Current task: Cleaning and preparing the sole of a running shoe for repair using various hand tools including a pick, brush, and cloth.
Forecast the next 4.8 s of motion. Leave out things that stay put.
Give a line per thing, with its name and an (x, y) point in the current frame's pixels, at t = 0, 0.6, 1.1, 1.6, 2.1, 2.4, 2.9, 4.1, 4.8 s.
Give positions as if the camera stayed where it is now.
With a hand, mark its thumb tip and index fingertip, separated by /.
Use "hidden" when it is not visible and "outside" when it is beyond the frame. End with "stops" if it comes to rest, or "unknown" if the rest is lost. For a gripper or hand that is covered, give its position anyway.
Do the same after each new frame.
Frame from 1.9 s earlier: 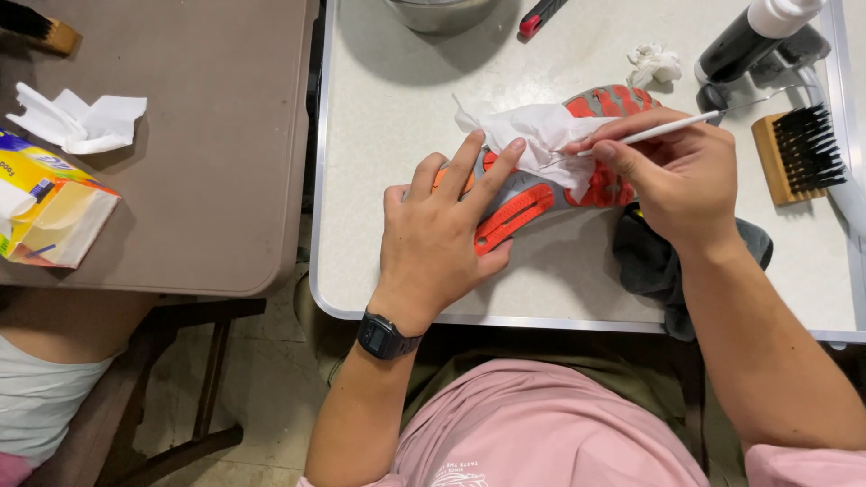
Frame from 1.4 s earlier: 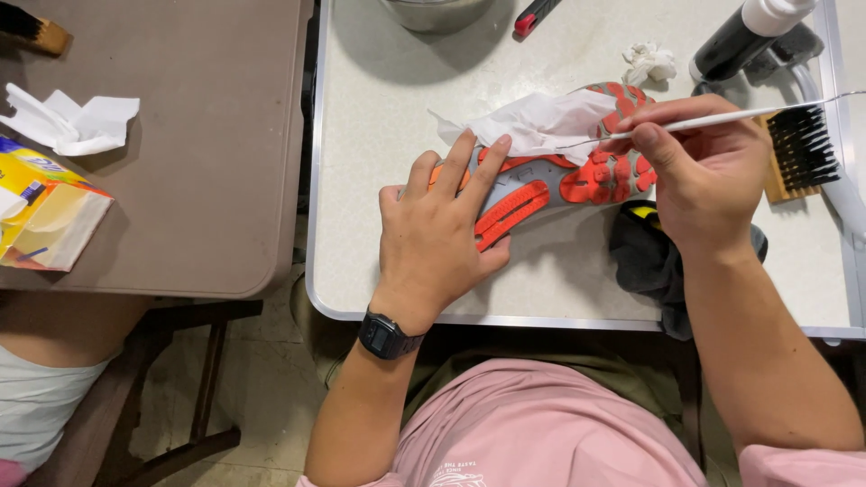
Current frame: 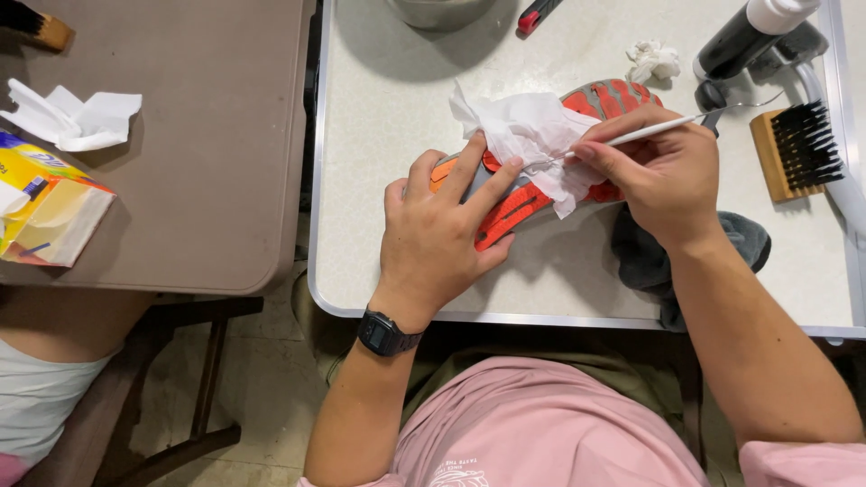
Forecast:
running shoe with orange and grey sole: (536, 183) (535, 180) (542, 170) (553, 169) (540, 174) (534, 177) (547, 172) (550, 202) (557, 182)
white tissue: (530, 138) (544, 134) (558, 101) (708, 103) (614, 133) (573, 130) (418, 253) hidden (654, 3)
thin metal pick: (649, 131) (741, 114) (679, 161) (852, 172) (637, 190) (606, 211) (468, 331) (584, 51) (621, 36)
left hand: (508, 233)/(516, 163) (508, 235)/(518, 161) (510, 237)/(502, 137) (507, 256)/(486, 139) (470, 260)/(417, 172) (475, 256)/(431, 172) (469, 239)/(435, 171) (481, 264)/(462, 196) (504, 251)/(476, 185)
right hand: (577, 141)/(587, 143) (676, 105)/(682, 114) (620, 123)/(621, 125) (809, 107)/(816, 101) (595, 180)/(608, 145) (582, 161)/(573, 157) (431, 283)/(432, 288) (627, 21)/(614, 29) (733, 28)/outside

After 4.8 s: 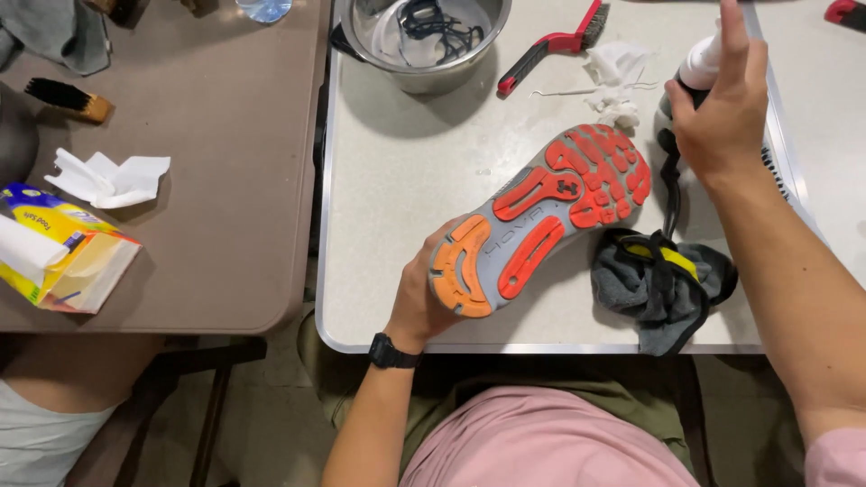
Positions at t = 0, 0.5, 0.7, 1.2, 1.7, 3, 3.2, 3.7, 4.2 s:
running shoe with orange and grey sole: (539, 216) (540, 211) (538, 212) (531, 197) (534, 186) (533, 210) (533, 214) stops
black foam pump bottle with white top: (695, 78) (519, 280) (506, 282) (510, 244) (503, 240) (531, 284) (527, 295) (529, 293) (692, 51)
left hand: (496, 281)/(467, 222) (510, 299)/(462, 227) (511, 299)/(469, 232) (501, 293)/(458, 229) (500, 281)/(466, 233) (511, 294)/(465, 225) (508, 307)/(456, 222) (512, 302)/(464, 220) (503, 296)/(463, 224)
right hand: (678, 84)/(732, 4) (500, 306)/(468, 277) (497, 310)/(458, 285) (495, 273)/(445, 227) (488, 268)/(447, 221) (512, 313)/(483, 275) (514, 327)/(488, 295) (515, 329)/(489, 297) (673, 54)/outside

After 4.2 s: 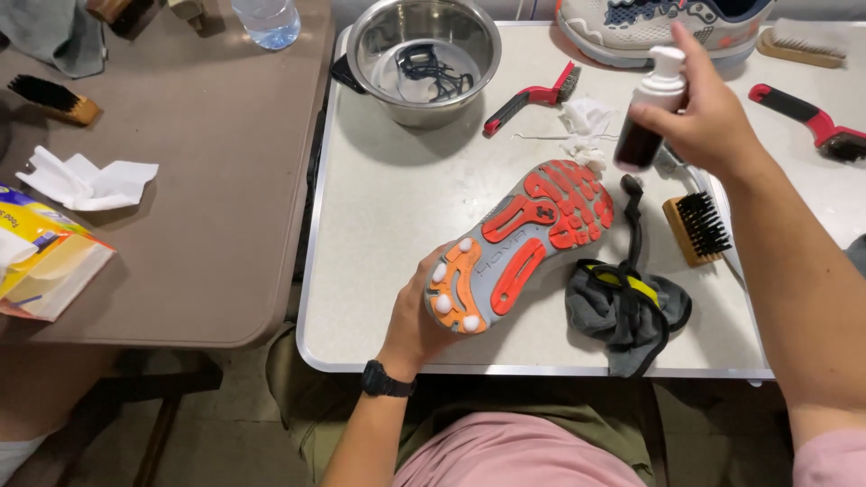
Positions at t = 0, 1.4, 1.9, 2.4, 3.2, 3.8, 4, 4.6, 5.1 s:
running shoe with orange and grey sole: (518, 245) (524, 239) (517, 244) (522, 244) (524, 242) (544, 200) (553, 198) (527, 220) (548, 215)
black foam pump bottle with white top: (651, 111) (679, 90) stops
red and black scrub brush: (532, 95) (487, 16) (437, 72) outside (533, 19) (462, 265) (449, 236) (443, 299) (421, 224)
left hand: (488, 316)/(454, 245) (486, 312)/(456, 247) (490, 318)/(454, 244) (491, 315)/(457, 247) (491, 309)/(459, 244) (488, 322)/(452, 256) (492, 315)/(455, 255) (474, 309)/(464, 290) (473, 306)/(461, 293)
right hand: (637, 112)/(678, 25) (485, 29)/(479, 9) (441, 76)/(422, 66) (463, 21)/(450, 12) (527, 23)/(531, 8) (445, 222)/(448, 247) (434, 189)/(430, 206) (392, 258)/(399, 266) (391, 184)/(402, 196)

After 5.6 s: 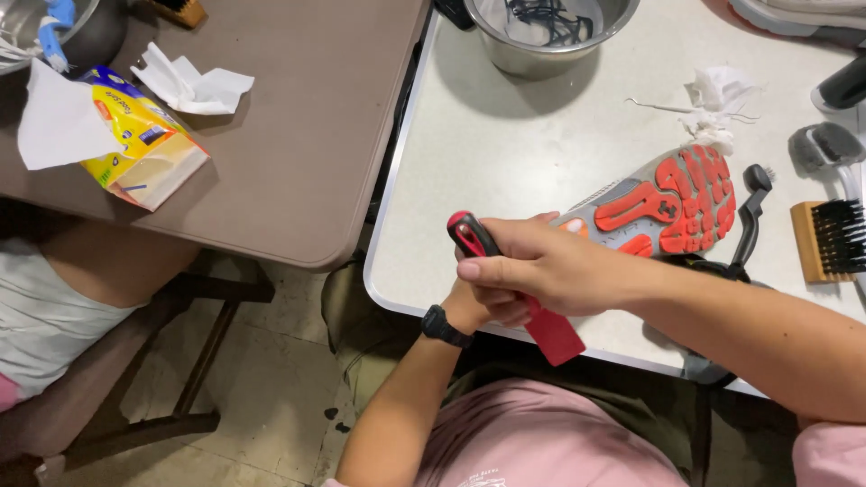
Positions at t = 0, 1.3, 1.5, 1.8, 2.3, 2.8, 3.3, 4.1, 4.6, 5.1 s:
running shoe with orange and grey sole: (625, 221) (651, 207) (632, 218) (651, 210) (611, 244) (680, 208) (614, 247) (597, 256) (596, 249) (631, 231)
red and black scrub brush: (517, 291) (586, 269) (577, 288) (570, 260) (637, 170) (589, 245) (649, 182) (610, 219) (614, 167) (534, 271)
left hand: (534, 269)/(528, 271) (562, 280)/(550, 211) (557, 281)/(551, 209) (548, 274)/(548, 217) (552, 290)/(550, 219) (554, 284)/(552, 219) (553, 285)/(548, 214) (551, 279)/(553, 217) (551, 293)/(544, 220) (535, 276)/(535, 245)
right hand: (472, 236)/(491, 252) (606, 211)/(591, 227) (592, 227)/(586, 243) (590, 193)/(579, 209) (672, 101)/(673, 127) (642, 150)/(635, 171) (697, 108)/(684, 130) (666, 133)/(643, 160) (655, 85)/(637, 117) (507, 198)/(524, 217)

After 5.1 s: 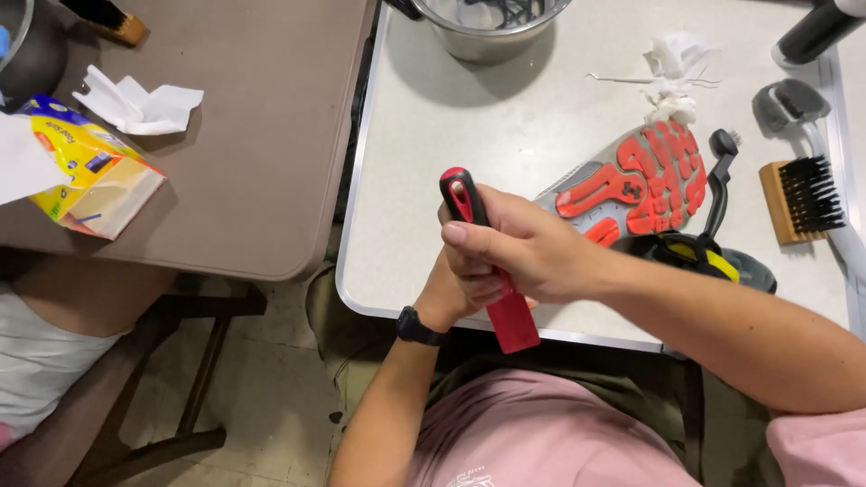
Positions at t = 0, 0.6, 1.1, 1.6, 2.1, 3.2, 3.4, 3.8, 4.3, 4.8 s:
running shoe with orange and grey sole: (598, 210) (597, 206) (577, 227) (573, 226) (604, 192) (631, 187) (608, 192) (598, 197) (580, 204) (606, 195)
red and black scrub brush: (490, 264) (478, 279) (477, 187) (468, 197) (503, 265) (549, 185) (525, 203) (491, 202) (473, 268) (520, 228)
left hand: (508, 266)/(506, 234) (512, 262)/(503, 257) (517, 260)/(526, 237) (521, 280)/(510, 247) (517, 268)/(506, 220) (508, 266)/(500, 218) (500, 260)/(493, 242) (501, 259)/(491, 254) (464, 258)/(461, 245) (513, 273)/(500, 248)
right hand: (454, 193)/(474, 210) (423, 231)/(447, 246) (427, 174)/(457, 176) (413, 162)/(443, 171) (463, 227)/(483, 225) (559, 111)/(567, 137) (517, 138)/(526, 164) (463, 146)/(476, 155) (413, 217)/(429, 239) (485, 201)/(494, 209)

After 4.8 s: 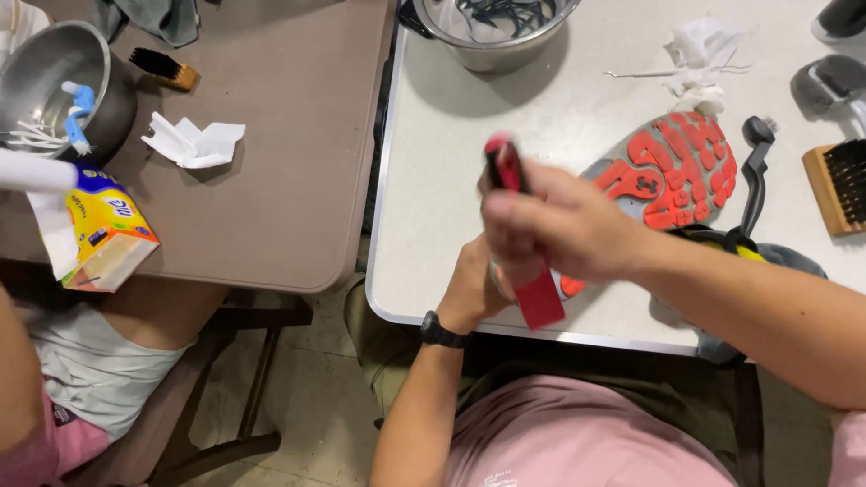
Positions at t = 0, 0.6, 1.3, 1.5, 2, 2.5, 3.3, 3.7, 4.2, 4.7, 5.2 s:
running shoe with orange and grey sole: (625, 196) (588, 238) (578, 245) (581, 233) (586, 243) (598, 232) (595, 229) (590, 224) (587, 230) (627, 190) (580, 249)
red and black scrub brush: (522, 237) (579, 162) (532, 161) (538, 150) (579, 199) (624, 161) (610, 150) (657, 117) (595, 152) (545, 246) (558, 179)
left hand: (534, 279)/(520, 255) (549, 294)/(527, 210) (538, 275)/(520, 243) (542, 285)/(519, 227) (546, 279)/(528, 213) (549, 282)/(528, 212) (542, 274)/(528, 212) (553, 298)/(532, 218) (535, 272)/(519, 211) (536, 279)/(524, 219) (530, 280)/(520, 228)
right hand: (486, 213)/(496, 220) (580, 82)/(589, 113) (524, 74)/(544, 104) (539, 74)/(556, 101) (604, 99)/(601, 126) (651, 79)/(642, 103) (633, 80)/(633, 111) (722, 27)/(703, 59) (630, 71)/(624, 105) (560, 162)/(559, 186) (565, 108)/(569, 135)

